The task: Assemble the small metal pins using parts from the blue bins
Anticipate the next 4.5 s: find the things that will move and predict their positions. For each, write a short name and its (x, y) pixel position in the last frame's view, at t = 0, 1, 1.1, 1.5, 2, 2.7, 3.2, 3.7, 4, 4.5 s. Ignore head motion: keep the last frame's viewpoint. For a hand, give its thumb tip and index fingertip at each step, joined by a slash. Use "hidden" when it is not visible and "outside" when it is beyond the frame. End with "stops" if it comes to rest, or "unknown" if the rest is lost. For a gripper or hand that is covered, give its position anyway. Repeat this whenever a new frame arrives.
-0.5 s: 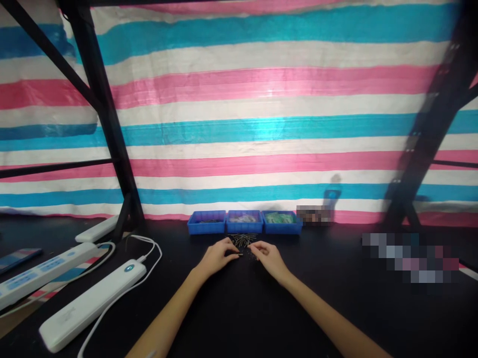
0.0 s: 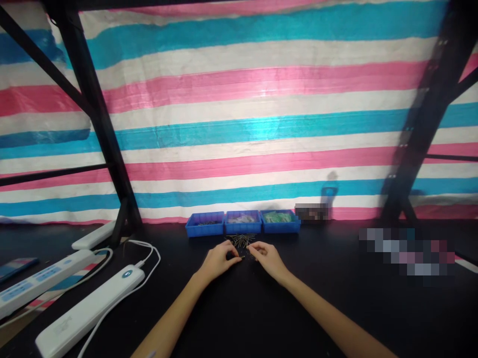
small metal pin: (242, 258) hidden hidden hidden (239, 241) (241, 239) (241, 241) (247, 247) stops
left hand: (241, 259)/(238, 259) (246, 248)/(245, 248) (246, 247)/(244, 246) (247, 249)/(245, 249) (239, 238)/(241, 241) (241, 240)/(240, 245) (242, 241)/(241, 244) (246, 247)/(245, 247) stops
right hand: (249, 248)/(248, 250) (246, 260)/(244, 261) (246, 257)/(244, 259) (247, 254)/(243, 257) (249, 249)/(246, 252) stops

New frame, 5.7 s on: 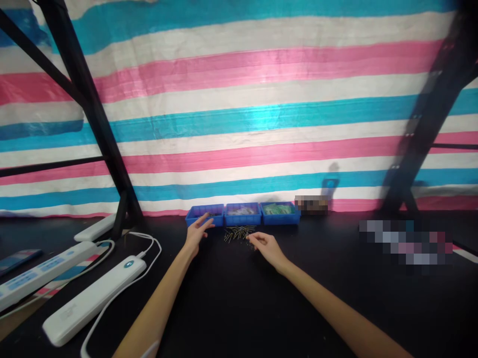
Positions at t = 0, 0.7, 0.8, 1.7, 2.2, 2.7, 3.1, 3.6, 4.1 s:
small metal pin: hidden hidden hidden hidden hidden hidden (232, 238) (246, 236) (248, 236)
left hand: (214, 220)/(211, 213) (232, 242)/(235, 242) (232, 242)/(234, 242) (233, 241)/(235, 236) (231, 241)/(236, 237) (231, 240)/(236, 237) (230, 240)/(233, 237) (243, 242)/(246, 230) (247, 241)/(247, 234)

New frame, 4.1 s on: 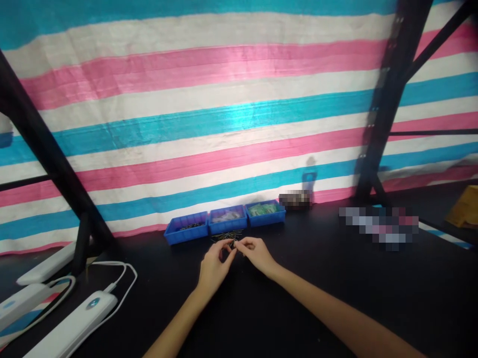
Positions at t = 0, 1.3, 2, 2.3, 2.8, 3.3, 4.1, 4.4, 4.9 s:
small metal pin: hidden hidden hidden hidden hidden hidden (225, 247) (234, 252) (234, 252)
left hand: (233, 250)/(233, 242) (199, 235)/(197, 231) (193, 233)/(188, 226) (193, 233)/(183, 221) (200, 237)/(197, 226) (222, 252)/(222, 249) (224, 249)/(222, 248) (235, 256)/(233, 255) (234, 256)/(232, 256)

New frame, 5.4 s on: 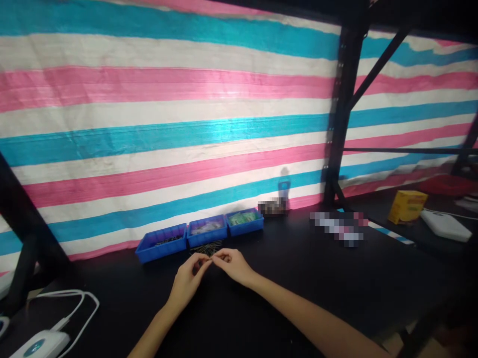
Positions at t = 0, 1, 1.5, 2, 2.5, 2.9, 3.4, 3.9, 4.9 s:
small metal pin: (211, 259) (211, 262) (211, 260) (213, 262) (194, 250) hidden hidden hidden hidden
left hand: (210, 262)/(210, 261) (209, 261)/(210, 259) (209, 261)/(209, 259) (214, 265)/(213, 266) (192, 250)/(192, 249) (160, 247)/(157, 241) (174, 248)/(166, 236) (203, 267)/(207, 265) (204, 266)/(208, 264)
right hand: (214, 258)/(211, 261) (211, 270)/(210, 266) (212, 264)/(212, 267) (213, 257)/(214, 262) (214, 256)/(215, 264) (214, 257)/(213, 264) (213, 258)/(213, 266) (213, 261)/(212, 268) (215, 266)/(213, 255)

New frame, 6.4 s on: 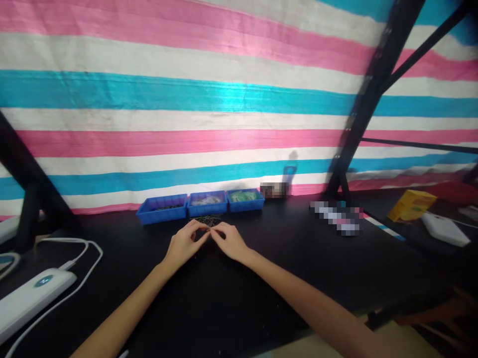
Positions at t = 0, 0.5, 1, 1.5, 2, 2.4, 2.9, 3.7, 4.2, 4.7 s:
small metal pin: hidden hidden hidden hidden hidden hidden (184, 259) (184, 259) (207, 248) (206, 243)
left hand: (208, 233)/(208, 229) (205, 234)/(208, 233) (208, 237)/(209, 236) (207, 231)/(208, 229) (207, 229)/(205, 230) (211, 237)/(206, 235) (171, 213)/(170, 211) (183, 254)/(189, 241) (204, 250)/(202, 249) (206, 244)/(204, 245)
right hand: (213, 231)/(209, 234) (207, 237)/(208, 233) (212, 235)/(211, 234) (215, 227)/(213, 229) (209, 235)/(209, 238) (212, 230)/(211, 232) (213, 236)/(208, 235) (212, 237)/(207, 238) (211, 238)/(207, 238) (210, 242)/(206, 240)

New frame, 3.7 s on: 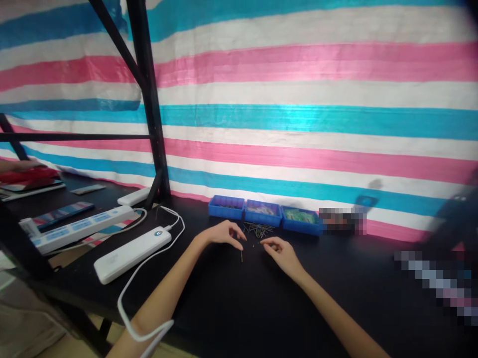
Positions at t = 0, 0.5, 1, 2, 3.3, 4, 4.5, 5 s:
small metal pin: (242, 256) (261, 254) (260, 248) (266, 245) hidden hidden hidden hidden
left hand: (243, 250)/(247, 240) (258, 255)/(255, 252) (261, 249)/(257, 250) (268, 252)/(264, 249) (234, 208)/(232, 205) (253, 239)/(252, 231) (255, 239)/(256, 239) (267, 241)/(266, 241)
right hand: (267, 245)/(262, 244) (265, 246)/(261, 244) (264, 249)/(260, 246) (268, 241)/(265, 237) (271, 235)/(268, 235) (268, 239)/(264, 238) (267, 242)/(263, 240) (264, 250)/(261, 248)

